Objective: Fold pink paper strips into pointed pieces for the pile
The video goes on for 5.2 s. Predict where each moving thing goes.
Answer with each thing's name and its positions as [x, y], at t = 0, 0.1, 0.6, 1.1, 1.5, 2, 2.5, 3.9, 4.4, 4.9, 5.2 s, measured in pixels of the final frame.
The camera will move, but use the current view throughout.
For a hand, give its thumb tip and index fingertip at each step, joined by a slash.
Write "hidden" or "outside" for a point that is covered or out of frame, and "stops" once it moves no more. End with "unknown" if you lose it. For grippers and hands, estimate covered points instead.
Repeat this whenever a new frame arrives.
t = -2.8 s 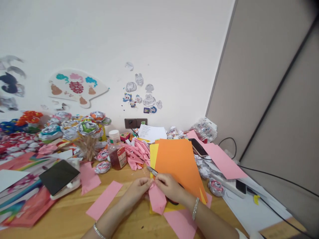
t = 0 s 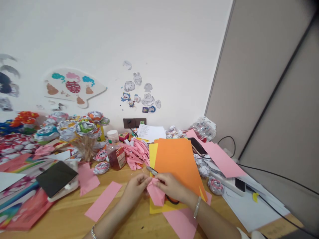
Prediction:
left hand: [153, 177]/[149, 184] [153, 177]/[150, 185] [153, 177]/[153, 182] [152, 176]/[151, 183] [153, 177]/[152, 184] [152, 176]/[150, 186] [153, 177]/[152, 184] [153, 178]/[156, 180] [155, 180]/[155, 187] [154, 179]/[150, 188] [153, 178]/[149, 187]

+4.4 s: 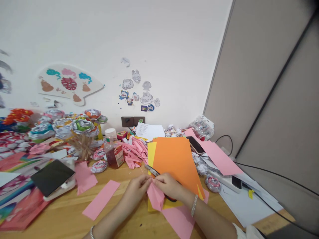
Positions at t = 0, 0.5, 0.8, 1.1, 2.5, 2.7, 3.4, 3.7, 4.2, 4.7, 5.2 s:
folded pink paper piece: [156, 196] [156, 194] [155, 193] [154, 188] [151, 174] [151, 174] [152, 180] [151, 180] [152, 183] [153, 184] [152, 180]
left hand: [153, 179]/[153, 186] [153, 178]/[148, 186] [151, 177]/[147, 185] [149, 174]/[146, 181] [146, 172]/[146, 168] [145, 172]/[146, 169] [149, 174]/[146, 179] [149, 175]/[147, 179] [150, 177]/[148, 182] [152, 178]/[149, 184] [149, 175]/[144, 181]
right hand: [153, 180]/[162, 187] [153, 179]/[163, 185] [153, 180]/[160, 188] [154, 177]/[158, 185] [158, 170]/[152, 167] [157, 170]/[152, 168] [156, 172]/[153, 177] [155, 176]/[152, 177] [153, 178]/[153, 180] [153, 178]/[152, 182] [157, 173]/[158, 176]

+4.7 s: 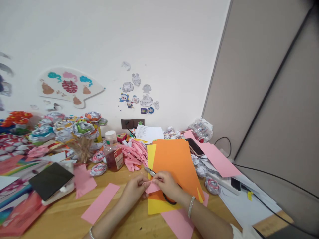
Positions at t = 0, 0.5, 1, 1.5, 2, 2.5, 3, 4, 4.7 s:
folded pink paper piece: [153, 187] [152, 182] [151, 190] [147, 183] [148, 176] [151, 176] [151, 176] [150, 182] [153, 183]
left hand: [152, 181]/[149, 186] [149, 178]/[144, 184] [152, 182]/[146, 195] [145, 176]/[145, 181] [146, 174]/[143, 180] [147, 174]/[149, 174] [146, 174]/[148, 172] [150, 180]/[151, 183] [149, 180]/[147, 188]
right hand: [153, 181]/[152, 185] [157, 175]/[158, 178] [153, 179]/[153, 181] [152, 182]/[150, 176] [151, 182]/[152, 188] [156, 174]/[155, 177] [157, 174]/[153, 172] [154, 180]/[152, 183] [157, 179]/[156, 183]

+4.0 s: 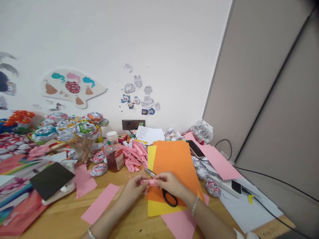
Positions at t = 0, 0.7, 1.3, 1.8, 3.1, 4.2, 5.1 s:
right hand: [154, 181]/[152, 184] [158, 180]/[157, 184] [159, 182]/[154, 180] [157, 179]/[154, 177] [152, 185]/[153, 190] [156, 183]/[156, 187] [154, 183]/[152, 183]

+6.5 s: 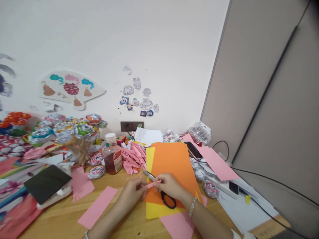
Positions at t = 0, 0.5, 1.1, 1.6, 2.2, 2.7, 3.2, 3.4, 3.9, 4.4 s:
folded pink paper piece: [152, 185] [152, 183] [149, 178] [146, 182] [147, 184] [144, 184] [144, 185] [142, 185] [144, 184] [146, 178]
left hand: [150, 186]/[147, 193] [148, 184]/[142, 193] [144, 176]/[137, 184] [142, 174]/[136, 186] [144, 175]/[144, 188] [147, 178]/[142, 200] [140, 172]/[139, 190] [138, 171]/[137, 189] [138, 170]/[138, 187] [150, 179]/[147, 197]
right hand: [154, 184]/[153, 188] [156, 182]/[158, 186] [158, 175]/[160, 180] [152, 186]/[157, 192] [150, 189]/[158, 193] [149, 190]/[160, 194] [148, 192]/[159, 196] [148, 194]/[160, 197] [149, 190]/[159, 197] [150, 188]/[153, 198]

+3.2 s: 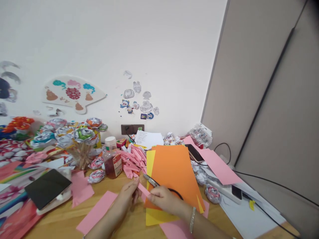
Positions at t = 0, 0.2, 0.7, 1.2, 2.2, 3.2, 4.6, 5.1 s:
folded pink paper piece: [144, 190] [142, 189] [144, 188] [146, 182] hidden hidden hidden hidden
short pink paper strip: [143, 197] [143, 197] [143, 197] hidden hidden [124, 168] [146, 188] [146, 189]
left hand: [139, 176]/[139, 195] [138, 175]/[136, 194] [137, 174]/[138, 192] [150, 184]/[147, 202] [155, 213]/[152, 227] unknown
right hand: [148, 197]/[159, 201] [148, 199]/[160, 202] [149, 195]/[159, 202] [150, 193]/[153, 203] unknown

